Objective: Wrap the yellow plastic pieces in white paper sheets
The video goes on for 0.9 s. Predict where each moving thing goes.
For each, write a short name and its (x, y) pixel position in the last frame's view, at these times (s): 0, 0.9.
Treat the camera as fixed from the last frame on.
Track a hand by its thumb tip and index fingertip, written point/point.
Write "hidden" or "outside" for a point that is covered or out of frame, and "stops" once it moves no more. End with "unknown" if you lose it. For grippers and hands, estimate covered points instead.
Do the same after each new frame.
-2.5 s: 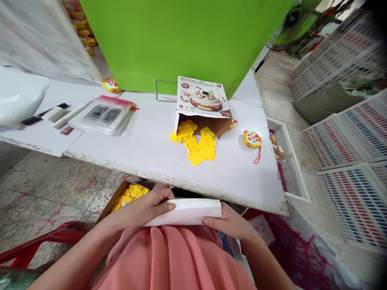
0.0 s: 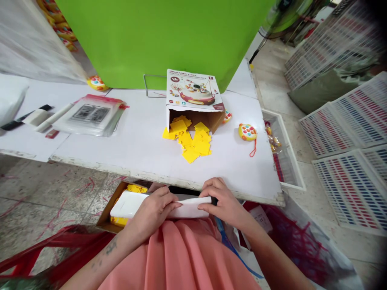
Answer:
left hand: (178, 202)/(177, 206) (175, 205)/(174, 197)
right hand: (200, 207)/(201, 201) (192, 199)/(194, 203)

